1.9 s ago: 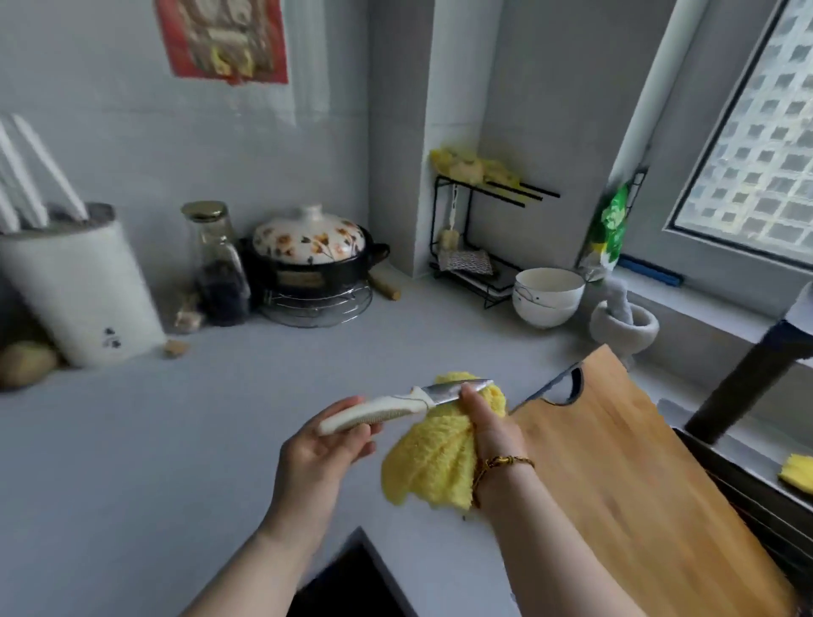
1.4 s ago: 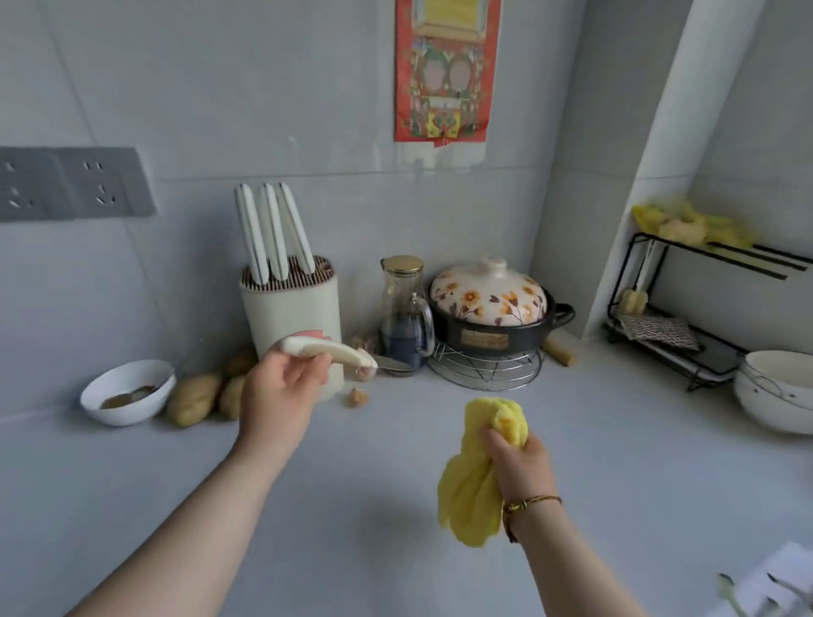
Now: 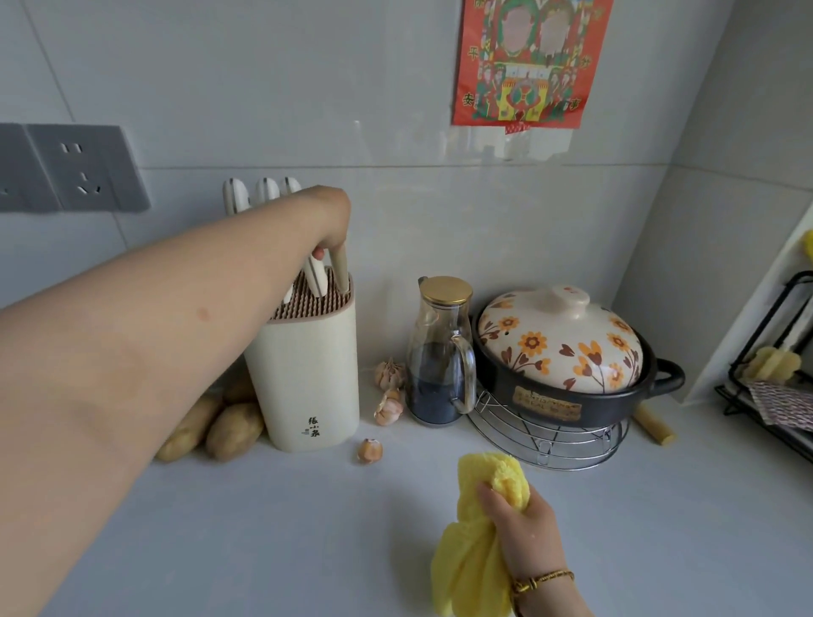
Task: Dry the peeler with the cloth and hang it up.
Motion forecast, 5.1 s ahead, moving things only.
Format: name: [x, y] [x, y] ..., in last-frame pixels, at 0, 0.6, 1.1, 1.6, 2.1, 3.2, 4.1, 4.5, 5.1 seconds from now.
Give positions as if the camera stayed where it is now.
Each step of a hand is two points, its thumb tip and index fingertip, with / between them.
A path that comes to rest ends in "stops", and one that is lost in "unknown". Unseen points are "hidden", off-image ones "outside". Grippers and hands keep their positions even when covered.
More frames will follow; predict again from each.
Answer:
small white-handled knife: [339, 265] [340, 269] [331, 281] hidden hidden hidden hidden hidden hidden
yellow cloth: [475, 539] [485, 552] outside hidden hidden hidden hidden hidden hidden
left hand: [325, 246]/[322, 247] [335, 237]/[340, 227] [558, 539]/[571, 572] unknown
right hand: [474, 485]/[479, 491] [485, 489]/[488, 498] outside unknown

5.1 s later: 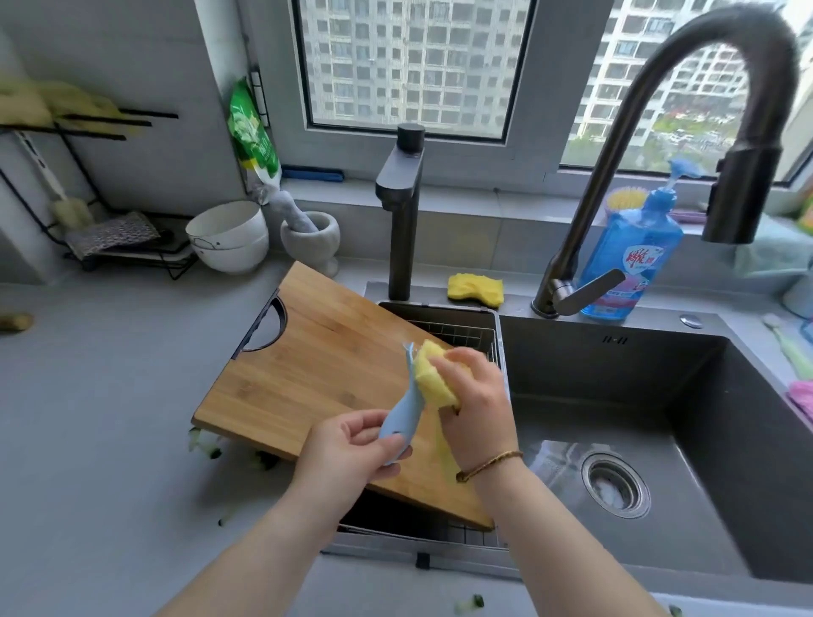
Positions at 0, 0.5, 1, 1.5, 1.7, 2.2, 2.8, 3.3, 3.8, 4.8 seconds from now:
yellow cloth: [433, 379] [433, 373] [398, 429] [421, 420] [393, 371] [361, 395] [396, 388] [442, 390] [343, 390] [185, 254]
light blue peeler: [405, 410] [390, 373] [394, 364] [374, 353] [370, 385] [396, 348] [373, 382] [381, 347] [294, 405] [111, 215]
left hand: [402, 432]/[401, 415] [379, 403]/[390, 394] [377, 404]/[386, 382] [360, 383]/[348, 360] [376, 387]/[369, 367] [337, 365]/[348, 345] [370, 392]/[368, 367] [347, 369]/[347, 345] [262, 385]/[298, 393] [92, 210]/[71, 216]
right hand: [447, 398]/[424, 352] [445, 393]/[428, 338] [392, 361]/[401, 353] [431, 367]/[441, 365] [402, 382]/[388, 352] [387, 428]/[349, 380] [420, 391]/[388, 358] [445, 338]/[452, 333] [314, 339]/[313, 328] [154, 200]/[167, 205]

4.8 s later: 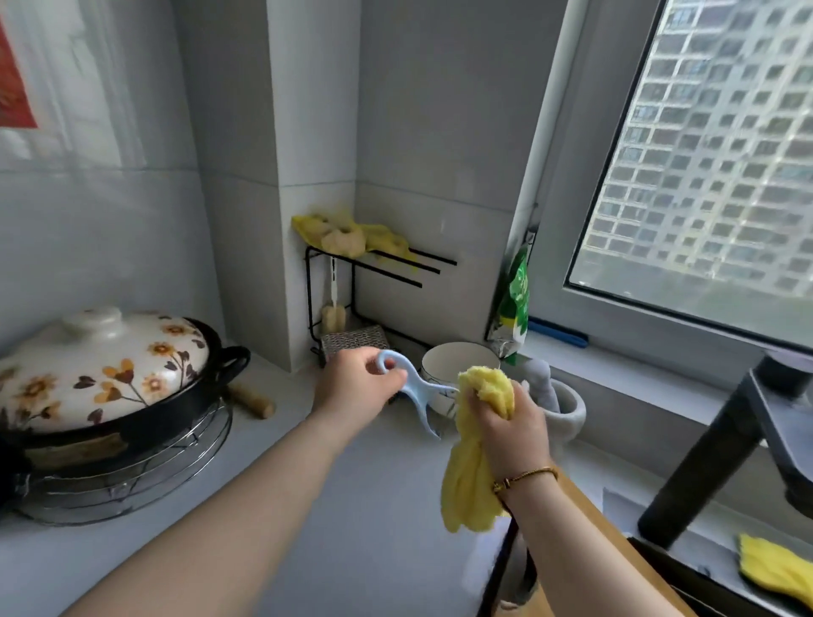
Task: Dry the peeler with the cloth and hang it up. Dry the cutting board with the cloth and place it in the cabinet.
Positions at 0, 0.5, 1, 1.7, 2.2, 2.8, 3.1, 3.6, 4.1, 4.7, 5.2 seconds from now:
yellow cloth: [473, 452] [437, 392] [425, 367] [494, 455] outside outside outside outside outside outside outside
light blue peeler: [414, 385] [426, 324] [389, 309] [371, 308] stops
wooden cutting board: [597, 560] [597, 560] [597, 560] [597, 560] outside outside outside hidden outside outside outside
left hand: [396, 371]/[386, 383] [429, 303]/[424, 318] [389, 278]/[384, 297] [417, 398]/[412, 406] outside outside outside outside outside outside outside
right hand: [459, 381]/[468, 388] [435, 336]/[433, 340] [426, 321]/[426, 323] [507, 394]/[505, 400] outside outside outside outside outside outside outside

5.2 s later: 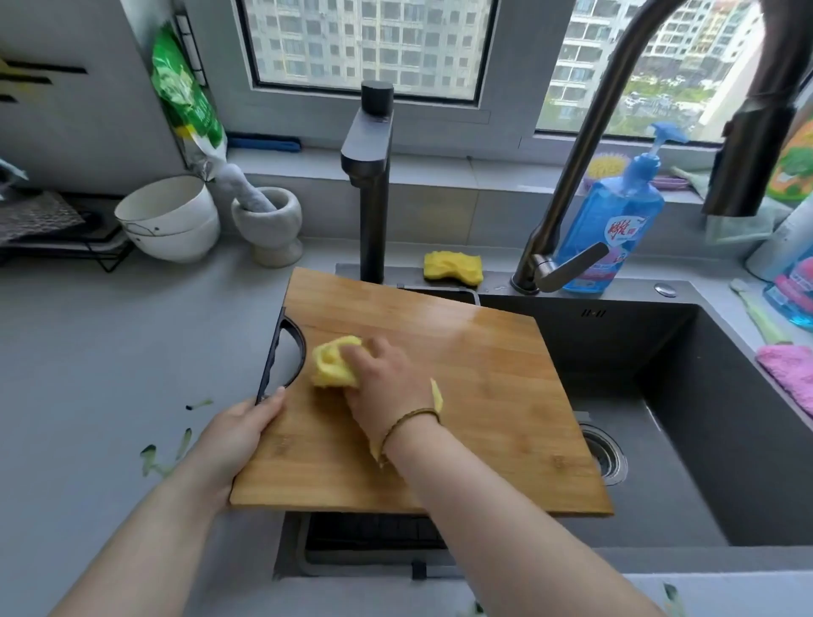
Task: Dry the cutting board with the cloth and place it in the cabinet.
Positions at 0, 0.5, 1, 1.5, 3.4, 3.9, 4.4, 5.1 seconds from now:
yellow cloth: [339, 365] [488, 340] [488, 312] [367, 285] [719, 469] [696, 459] [679, 451] [608, 424]
wooden cutting board: [426, 397] [404, 389] [408, 388] [406, 387] [431, 349] [451, 412] [465, 456] [446, 413]
left hand: [287, 385]/[302, 405] [296, 380]/[307, 390] [291, 387]/[304, 395] [293, 385]/[304, 394] [115, 331]/[165, 403] unknown
right hand: [361, 370]/[345, 335] [500, 337]/[492, 318] [503, 310]/[490, 301] [376, 277]/[365, 260] [769, 354]/[721, 391] unknown

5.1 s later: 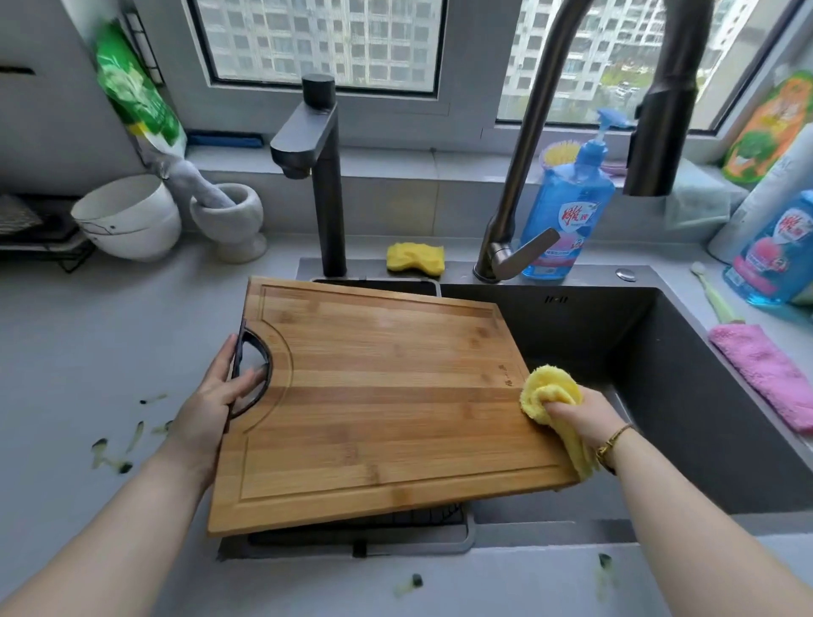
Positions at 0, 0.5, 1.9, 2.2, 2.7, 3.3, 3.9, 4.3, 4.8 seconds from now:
yellow cloth: [553, 405] [365, 425] [519, 362] [335, 300] [504, 326] [514, 361] [488, 361] [402, 273] [309, 131]
wooden cutting board: [387, 397] [398, 393] [410, 399] [415, 408] [410, 414] [372, 409] [353, 415] [340, 359] [340, 359]
left hand: [257, 361]/[239, 326] [270, 366]/[250, 329] [291, 355]/[275, 321] [293, 363]/[279, 327] [280, 371]/[269, 336] [212, 370]/[219, 338] [177, 379]/[186, 359] [241, 263]/[242, 246] [313, 160]/[323, 166]
right hand: [536, 404]/[537, 398] [335, 418]/[369, 332] [520, 340]/[518, 327] [339, 313]/[325, 286] [500, 309]/[498, 293] [504, 329]/[505, 325] [484, 324]/[486, 315] [401, 244]/[421, 228] [330, 84]/[311, 104]

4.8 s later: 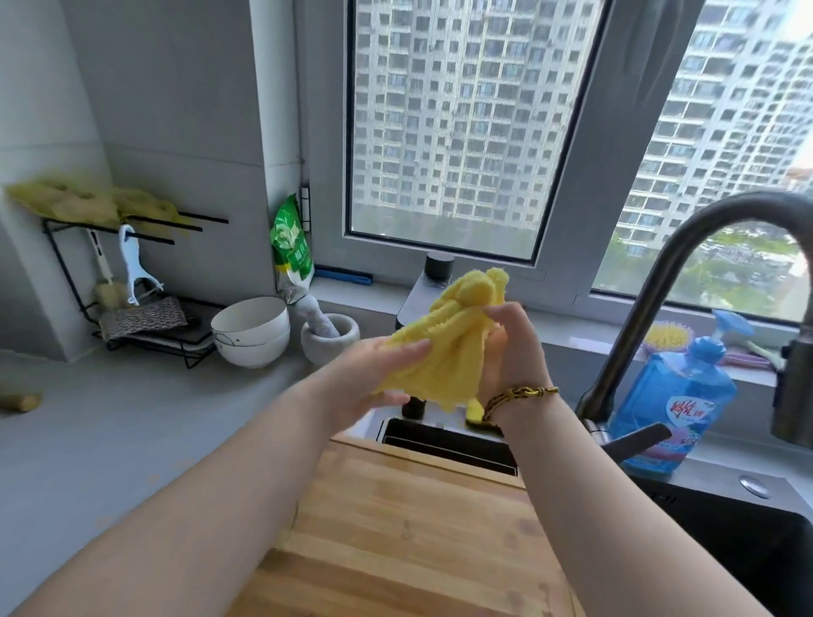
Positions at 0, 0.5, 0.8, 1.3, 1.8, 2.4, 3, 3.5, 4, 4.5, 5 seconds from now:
yellow cloth: [448, 341] [412, 278] [417, 254] [423, 279] [421, 301] [428, 316] stops
left hand: [437, 348]/[442, 349] [411, 229]/[411, 244] [413, 243]/[428, 266] [395, 241]/[398, 242] [396, 267]/[389, 290] outside unknown
right hand: [471, 300]/[441, 296] [456, 246]/[458, 222] [447, 208]/[453, 180] [479, 288]/[483, 262] [460, 286]/[473, 291] [327, 501]/[311, 513] unknown

